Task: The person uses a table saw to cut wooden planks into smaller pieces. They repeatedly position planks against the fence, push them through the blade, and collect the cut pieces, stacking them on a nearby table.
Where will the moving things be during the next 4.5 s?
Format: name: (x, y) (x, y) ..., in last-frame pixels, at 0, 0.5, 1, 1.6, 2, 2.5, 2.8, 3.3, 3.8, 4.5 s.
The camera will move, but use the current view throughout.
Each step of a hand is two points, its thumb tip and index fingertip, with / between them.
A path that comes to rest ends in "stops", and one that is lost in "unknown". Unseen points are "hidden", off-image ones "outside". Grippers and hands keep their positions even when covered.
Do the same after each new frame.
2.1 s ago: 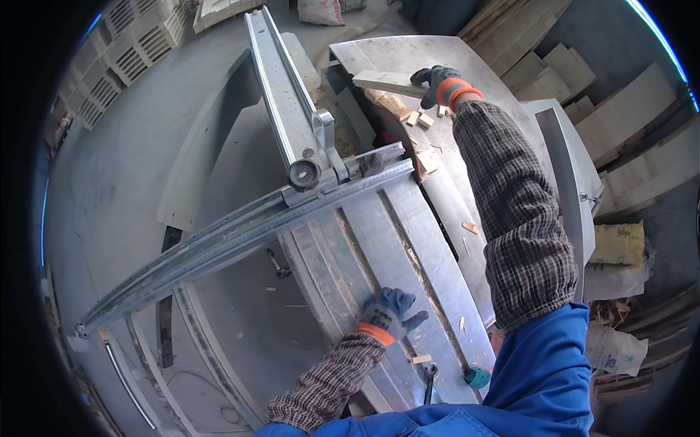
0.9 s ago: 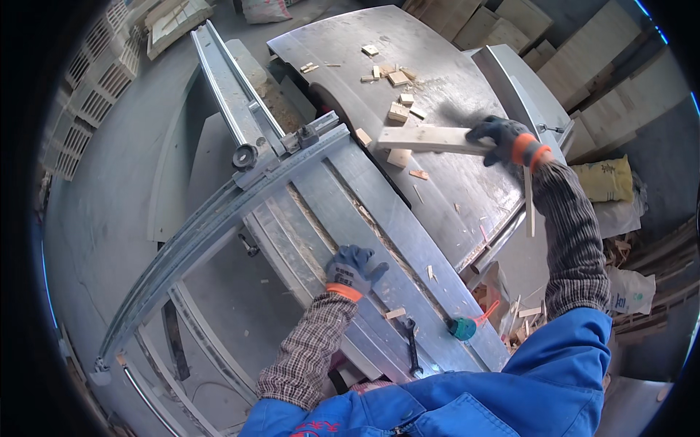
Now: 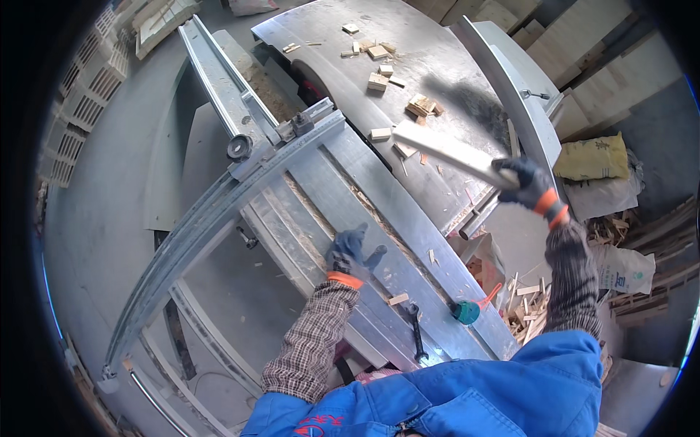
short pale wooden plank: (454, 154) (394, 257) (397, 250) (400, 263) (397, 266) (403, 256) (397, 247) (382, 231) (378, 237) (395, 262)
handful of wood scrap blocks: (405, 149) (409, 147) (423, 106) (512, 211) (491, 274) hidden hidden hidden hidden hidden
handful of small wood offcuts: (377, 83) (377, 83) (377, 83) (377, 83) (377, 83) (377, 83) (377, 83) (376, 80) (397, 116) (415, 152)
left hand: (386, 248)/(364, 232) (342, 230)/(321, 221) (348, 232)/(324, 222) (337, 230)/(317, 216) (335, 225)/(312, 216) (344, 230)/(321, 217) (352, 232)/(327, 216) (354, 235)/(327, 219) (354, 234)/(328, 219) (351, 231)/(327, 213)
right hand: (502, 198)/(496, 166) (416, 159)/(405, 138) (414, 114)/(426, 97) (507, 210)/(507, 200) (495, 272)/(499, 276) (473, 180)/(476, 165) (420, 147)/(423, 137) (368, 94)/(375, 73) (393, 131)/(395, 116) (419, 160)/(413, 152)

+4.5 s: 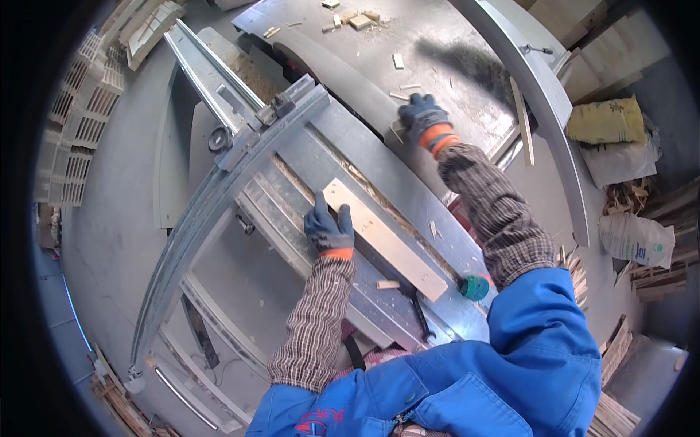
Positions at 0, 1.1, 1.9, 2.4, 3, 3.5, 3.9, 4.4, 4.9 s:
short pale wooden plank: (384, 239) (428, 282) outside outside (561, 410) (567, 425) (567, 425) hidden hidden
long brown wooden plank: hidden hidden outside outside outside outside outside (523, 378) (370, 429)
left hand: (346, 208)/(318, 192) (369, 268)/(390, 238) (510, 410)/(531, 410) (435, 393)/(446, 384) (448, 413)/(460, 407) (441, 412)/(451, 406) (397, 397)/(404, 391) (389, 423)/(363, 398) (300, 359)/(287, 347)
right hand: (413, 127)/(406, 118) (549, 264)/(550, 256) outside/(509, 429) outside (541, 412)/(546, 415) (526, 418)/(541, 406) (579, 403)/(580, 395) (582, 319)/(570, 300) (402, 217)/(391, 214)

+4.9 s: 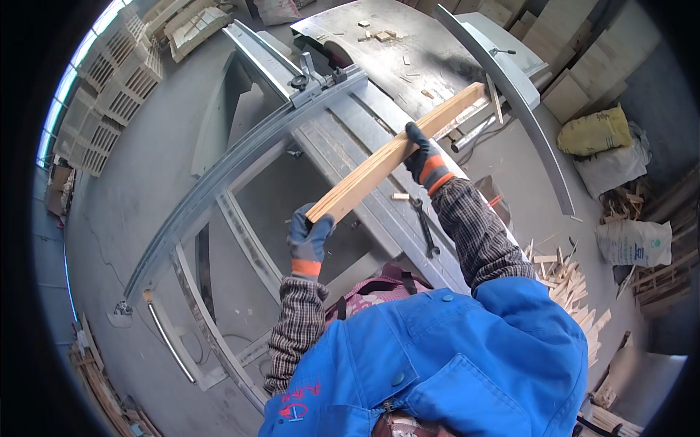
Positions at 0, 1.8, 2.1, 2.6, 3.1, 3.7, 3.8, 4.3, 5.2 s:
long brown wooden plank: (396, 150) (379, 74) (377, 77) (334, 87) (342, 92) (346, 91) (347, 91) (350, 81) (361, 74)
metal sliding saw table with fence: (388, 169) (388, 169) (388, 169) (388, 169) (388, 169) (388, 169) (388, 169) (393, 177) (388, 184)
left hand: (327, 218)/(318, 209) (326, 66)/(320, 62) (319, 66)/(314, 54) (350, 118)/(346, 100) (346, 100)/(346, 90) (350, 93)/(352, 82) (350, 93)/(354, 83) (354, 101)/(346, 87) (355, 108)/(342, 89)
right hand: (414, 123)/(407, 135) (405, 84)/(395, 70) (404, 86)/(394, 73) (371, 105)/(362, 90) (397, 90)/(386, 75) (402, 85)/(390, 71) stops

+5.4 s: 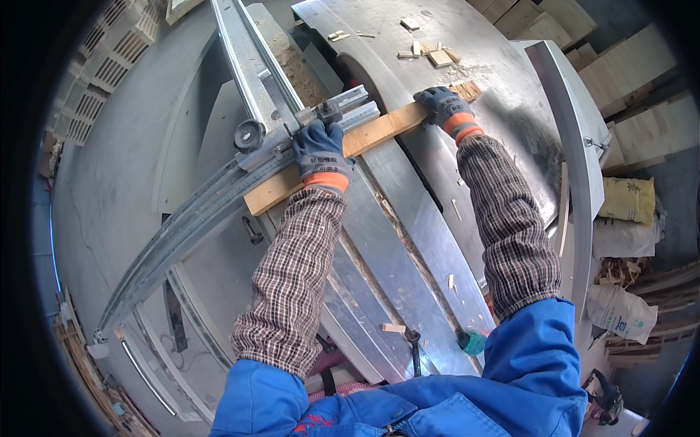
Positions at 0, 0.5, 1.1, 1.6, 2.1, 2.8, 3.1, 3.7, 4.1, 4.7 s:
long brown wooden plank: (364, 138) (320, 164) (317, 160) (354, 213) (507, 410) outside outside outside outside hidden
short brown wooden piece: hidden (456, 122) (453, 266) (439, 324) (463, 377) (422, 290) (437, 294) (425, 307) (432, 315) (408, 288)
left hand: (348, 159)/(331, 129) (347, 162)/(336, 128) (277, 191)/(240, 180) (329, 256)/(308, 244) (411, 406)/(416, 393) (393, 312)/(377, 285) (409, 318)/(401, 293) (385, 323)/(358, 291) (390, 321)/(376, 297) (357, 299)/(350, 261)
right hand: (427, 123)/(416, 96) (451, 137)/(442, 113) (444, 280)/(435, 259) (417, 347)/(429, 321) (451, 419)/(465, 398) outside outside outside (525, 407)/(537, 398) (444, 264)/(439, 242)

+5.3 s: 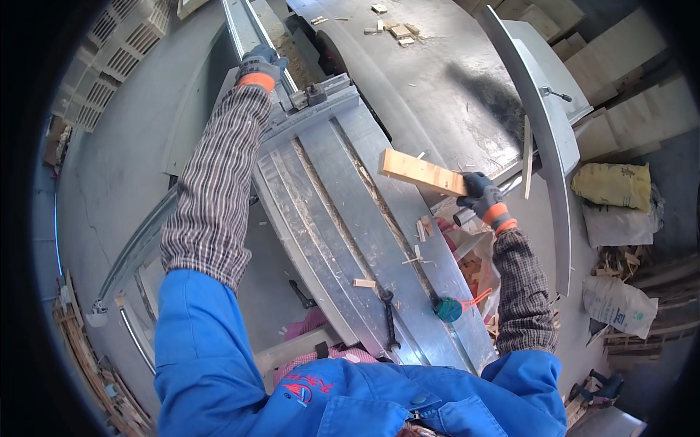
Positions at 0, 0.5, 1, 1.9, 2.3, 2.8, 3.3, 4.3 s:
short brown wooden piece: (427, 175) (369, 123) (354, 115) (350, 112) (349, 112) (339, 114) (341, 110) (341, 119)
small brown end offcut: hidden hidden hidden hidden hidden (411, 114) (517, 302) hidden
metal sliding saw table with fence: (361, 224) (361, 224) (359, 233) (359, 231) (361, 229) (362, 224) (363, 244) (379, 233)
metal flip stop: (273, 72) (290, 118) stops
left hand: (286, 57)/(272, 56) (318, 184)/(314, 174) (353, 134)/(337, 99) (350, 126)/(335, 93) (349, 123)/(336, 91) (348, 120)/(335, 89) (342, 117)/(330, 94) (356, 135)/(343, 104)
right hand: (460, 201)/(462, 176) (414, 123)/(406, 106) (391, 114)/(390, 87) (395, 106)/(386, 86) (397, 104)/(386, 84) (415, 125)/(425, 111) (514, 303)/(513, 311) (503, 313)/(507, 309)

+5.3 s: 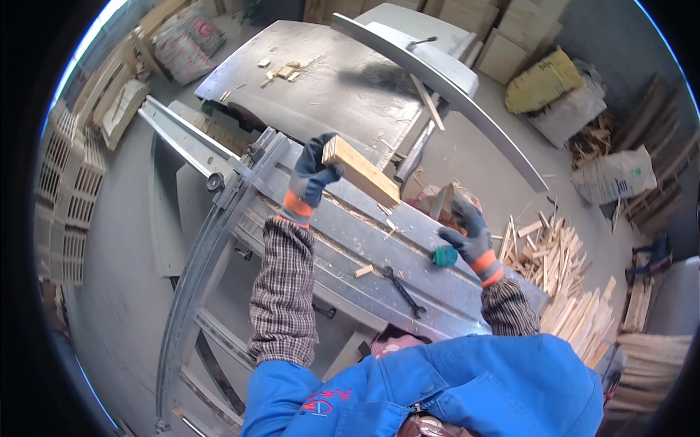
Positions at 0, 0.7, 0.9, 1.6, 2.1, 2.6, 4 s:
short brown wooden piece: (362, 172) (497, 362) (563, 392) (595, 373) stops
left hand: (339, 168)/(333, 139) (449, 306)/(458, 290) (429, 325)/(434, 317) (466, 367)/(464, 362) (473, 353)/(467, 346) (518, 337)/(512, 323) (514, 348)/(513, 338)
right hand: (445, 233)/(457, 203) (494, 376)/(494, 362) (546, 387)/(540, 384) (583, 372)/(580, 377) (567, 375)/(568, 374) (542, 377)/(537, 374) (553, 382)/(556, 376)

